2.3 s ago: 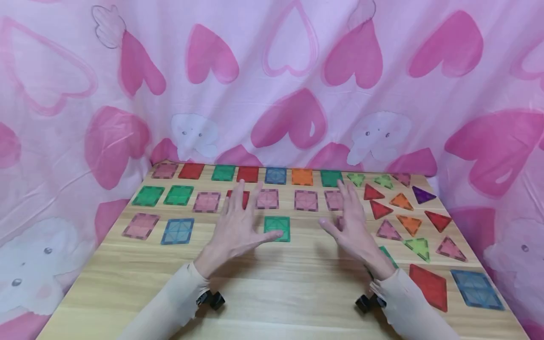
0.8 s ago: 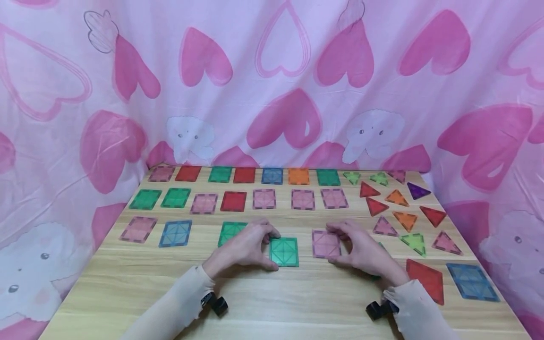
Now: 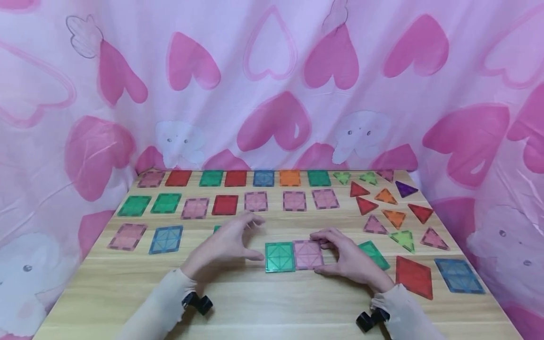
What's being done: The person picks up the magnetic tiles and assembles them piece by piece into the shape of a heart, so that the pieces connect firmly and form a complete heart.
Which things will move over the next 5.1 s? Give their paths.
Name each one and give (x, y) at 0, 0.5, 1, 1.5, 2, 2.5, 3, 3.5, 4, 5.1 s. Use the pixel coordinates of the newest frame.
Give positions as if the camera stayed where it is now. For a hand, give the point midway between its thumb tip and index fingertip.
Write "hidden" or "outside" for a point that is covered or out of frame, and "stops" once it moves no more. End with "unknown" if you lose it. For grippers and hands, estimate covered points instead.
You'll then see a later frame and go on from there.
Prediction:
green square magnetic tile: (219, 230) (219, 230) (236, 237) (262, 232) (272, 234) stops
pink square magnetic tile: (294, 201) (294, 201) (294, 201) (294, 201) (294, 201) (294, 201) (294, 201) (296, 205) (300, 220) (297, 233)
left hand: (265, 242) (221, 236) (233, 239) (257, 234) (266, 237) stops
right hand: (312, 254) (313, 254) (313, 256) (312, 255) (311, 256) (317, 226) (303, 205) (303, 215) (308, 223) (315, 225)

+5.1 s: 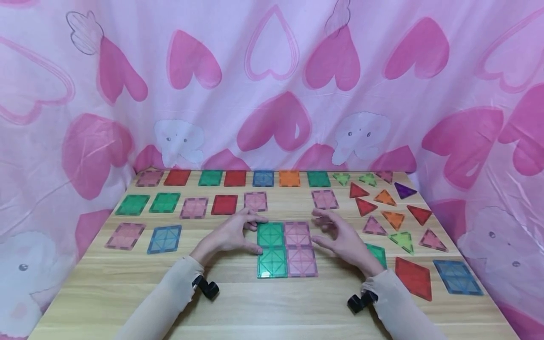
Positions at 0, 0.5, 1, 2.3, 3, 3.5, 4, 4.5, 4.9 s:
green square magnetic tile: (374, 257) (374, 257) (372, 256) (314, 226) stops
red square magnetic tile: (413, 278) (413, 278) (413, 278) (413, 278) (413, 278) (413, 278) (413, 278) (410, 277) (377, 265)
right hand: (315, 226) (367, 241) (366, 253) (314, 227) (320, 227) (395, 240) (413, 275) (403, 275) (378, 262)

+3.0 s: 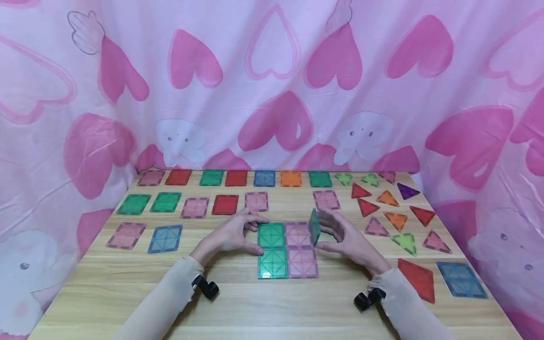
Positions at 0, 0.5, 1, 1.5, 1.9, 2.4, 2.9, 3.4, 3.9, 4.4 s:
red square magnetic tile: (416, 280) (416, 280) (416, 280) (413, 279) (379, 267) (328, 260) (320, 254) stops
left hand: (267, 237) (267, 237) (267, 237) (267, 237) (267, 237) (267, 237) (267, 236) (266, 224) (260, 206) (264, 204)
right hand: (321, 227) (397, 241) (416, 278) (406, 277) (380, 264) (329, 260) (322, 255) stops

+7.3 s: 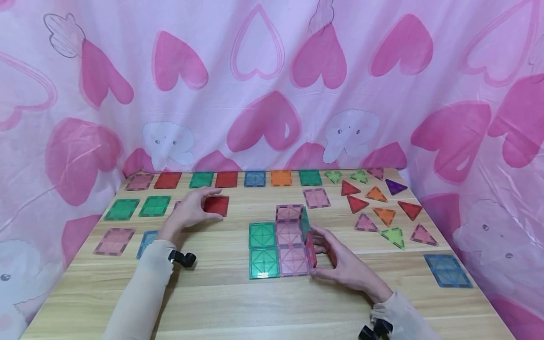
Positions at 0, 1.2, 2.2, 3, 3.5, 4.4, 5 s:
green square magnetic tile: (264, 263) (264, 263) (252, 251) stops
pink square magnetic tile: (293, 261) (293, 261) (280, 249) stops
green square magnetic tile: (263, 234) (263, 234) (252, 226) stops
pink square magnetic tile: (289, 233) (289, 233) (278, 224) stops
green square magnetic tile: (305, 224) (305, 224) (292, 214) stops
red square magnetic tile: (311, 253) (311, 252) (296, 242) stops
pink square magnetic tile: (289, 212) (289, 212) (277, 204) stops
red square magnetic tile: (216, 206) (249, 209) stops
pink square magnetic tile: (316, 197) (316, 197) (316, 197) (316, 197) (315, 202) (323, 221) (309, 266)
left hand: (222, 204) (253, 214) stops
right hand: (310, 249) (310, 249) (295, 241) (323, 199) (322, 201) (327, 221) (315, 268)

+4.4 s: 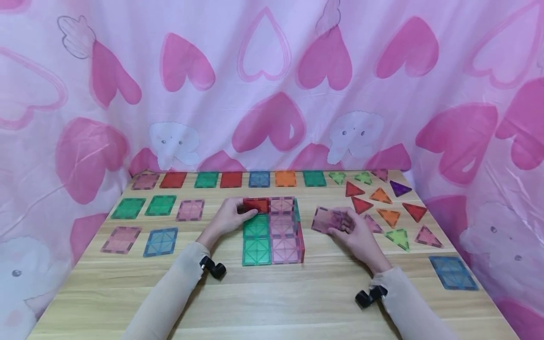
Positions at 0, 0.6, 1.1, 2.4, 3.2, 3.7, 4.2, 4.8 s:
pink square magnetic tile: (327, 221) (314, 266) (298, 258) (288, 258) stops
blue square magnetic tile: (453, 273) (453, 273) (453, 273) (453, 273) (453, 273) (451, 272) (439, 271) (349, 268)
right hand: (332, 222) (319, 268) (306, 256) (354, 227) (460, 256) (458, 267) (432, 266) (355, 266)

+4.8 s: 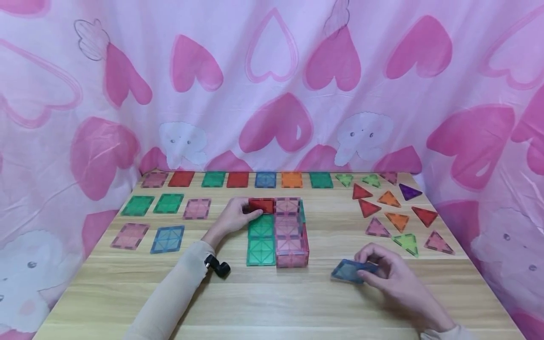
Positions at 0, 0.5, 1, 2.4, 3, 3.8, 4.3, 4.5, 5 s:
green square magnetic tile: (261, 251) (261, 251) (261, 251) (261, 251) (261, 251) (261, 251) (266, 251) (269, 252) (286, 253)
pink square magnetic tile: (289, 247) (289, 247) (289, 247) (289, 247) (289, 247) (289, 247) (294, 249) (298, 251) (314, 254)
green square magnetic tile: (261, 226) (261, 226) (261, 226) (261, 226) (261, 226) (261, 226) (265, 228) (269, 228) (286, 230)
pink square magnetic tile: (287, 226) (287, 226) (287, 226) (287, 226) (287, 226) (287, 226) (290, 226) (296, 227) (312, 230)
green square magnetic tile: (303, 215) (303, 215) (303, 215) (303, 215) (303, 215) (303, 215) (307, 216) (311, 218) (329, 221)
red square magnetic tile: (306, 241) (306, 241) (306, 241) (306, 241) (306, 241) (306, 241) (307, 243) (312, 245) (332, 248)
pink square magnetic tile: (287, 206) (287, 206) (287, 206) (287, 206) (287, 206) (287, 206) (290, 206) (297, 207) (314, 210)
red square magnetic tile: (262, 206) (261, 206) (261, 205) (261, 205) (262, 205) (261, 206) (265, 207) (270, 208) (287, 209)
pink square magnetic tile: (292, 260) (292, 260) (292, 260) (292, 260) (292, 260) (292, 260) (298, 261) (301, 264) (320, 267)
blue square magnetic tile: (354, 272) (309, 284) (285, 286) (261, 260) (263, 261) (263, 261) (267, 263) (270, 264) (288, 265)
left hand: (263, 211) (263, 211) (263, 211) (264, 211) (263, 211) (264, 212) (267, 214) (272, 214) (284, 197)
right hand: (361, 270) (313, 281) (287, 291) (266, 260) (312, 194) (319, 194) (316, 227) (317, 239) (330, 244)

